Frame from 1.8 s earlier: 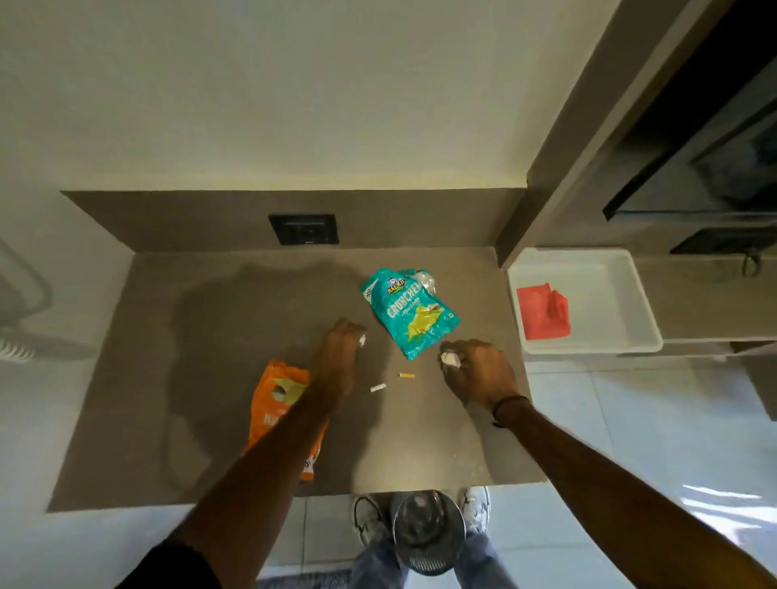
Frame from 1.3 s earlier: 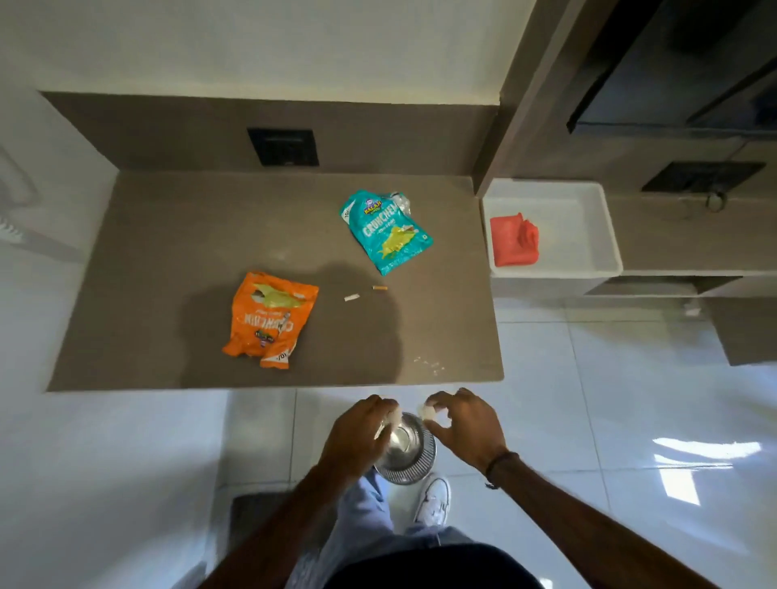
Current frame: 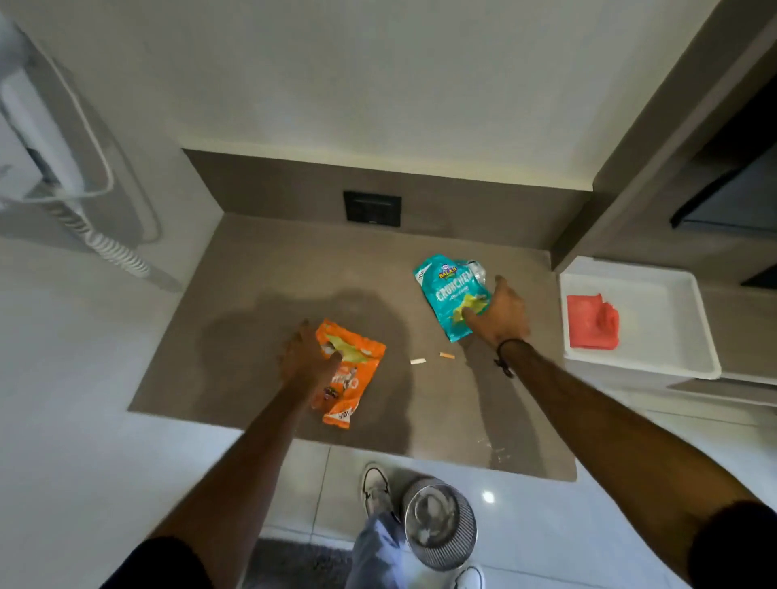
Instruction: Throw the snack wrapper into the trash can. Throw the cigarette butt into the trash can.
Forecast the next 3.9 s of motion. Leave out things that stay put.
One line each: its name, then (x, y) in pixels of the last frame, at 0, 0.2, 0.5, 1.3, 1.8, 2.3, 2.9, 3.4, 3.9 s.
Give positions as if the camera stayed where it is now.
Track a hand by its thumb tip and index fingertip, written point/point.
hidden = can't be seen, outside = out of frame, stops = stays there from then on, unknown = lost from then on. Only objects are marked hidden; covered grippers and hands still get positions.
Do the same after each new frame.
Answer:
teal snack wrapper: (453, 294) (455, 299) (460, 296) (450, 493) (456, 511) (455, 523) stops
orange snack wrapper: (346, 370) (348, 382) (352, 369) (402, 473) (423, 518) (433, 515) stops
left hand: (338, 356)/(313, 337) (334, 350)/(331, 349) (328, 344)/(337, 339) (433, 546)/(443, 524) (418, 540)/(418, 531) (428, 563)/(426, 543) (409, 429)/(414, 421) (411, 369)/(415, 362) (429, 471)/(436, 461)
right hand: (462, 312)/(493, 284) (462, 316)/(488, 289) (468, 310)/(474, 312) (498, 553)/(514, 532) (464, 537)/(464, 510) (481, 564)/(477, 535) (483, 414)/(477, 394) (449, 356)/(450, 356) (486, 484)/(481, 486)

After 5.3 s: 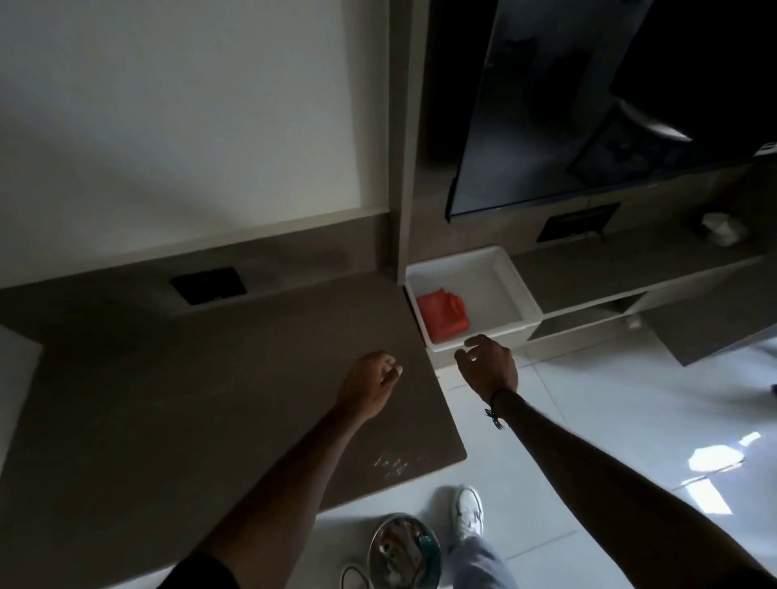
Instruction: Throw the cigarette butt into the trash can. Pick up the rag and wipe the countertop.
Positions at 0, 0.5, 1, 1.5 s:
folded red rag: (443, 315) (442, 311) (446, 296) (392, 377)
left hand: (400, 366)/(394, 366) (436, 309)/(427, 312) (442, 302)/(432, 300) (383, 394)/(369, 389)
right hand: (459, 352)/(461, 347) (452, 294)/(465, 307) (459, 303)/(467, 298) (397, 399)/(402, 391)

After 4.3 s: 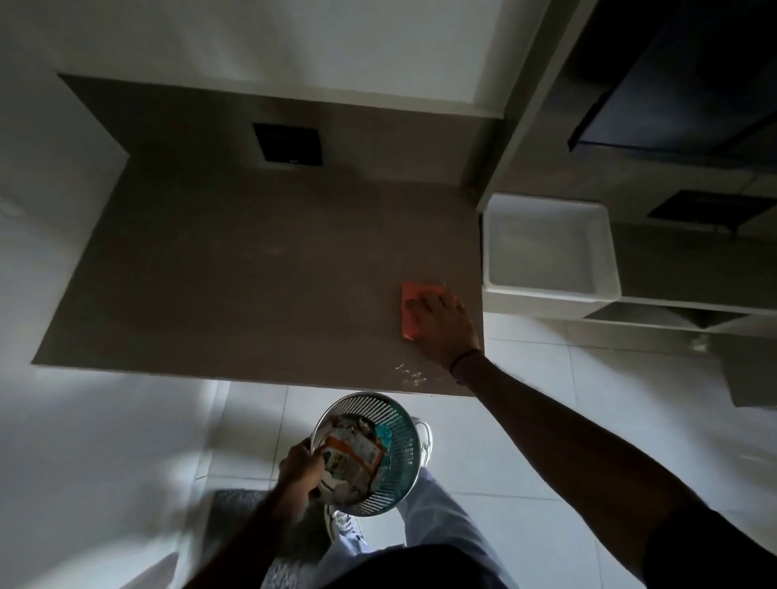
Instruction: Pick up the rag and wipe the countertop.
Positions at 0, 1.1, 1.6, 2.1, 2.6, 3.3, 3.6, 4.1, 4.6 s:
folded red rag: (424, 310) (373, 441) (410, 358) (416, 358) (416, 358) (416, 358) (416, 358) (431, 341) (518, 252)
round metal mesh trash can: (365, 453) (365, 435) (365, 435) (371, 444) (377, 455) stops
left hand: (323, 452)/(324, 449) (324, 441)/(328, 434) (321, 444)/(322, 443) (323, 462)/(332, 446) (352, 463)/(346, 454) (353, 472)/(353, 460) (352, 408)/(357, 404) (418, 347)/(415, 329) (505, 255)/(508, 242)
right hand: (424, 349)/(422, 320) (383, 437)/(370, 428) (434, 355)/(438, 356) (410, 462)/(405, 459) (401, 466)/(394, 457) (384, 461)/(383, 453) (428, 405)/(426, 414) (444, 346)/(455, 328) (531, 256)/(541, 244)

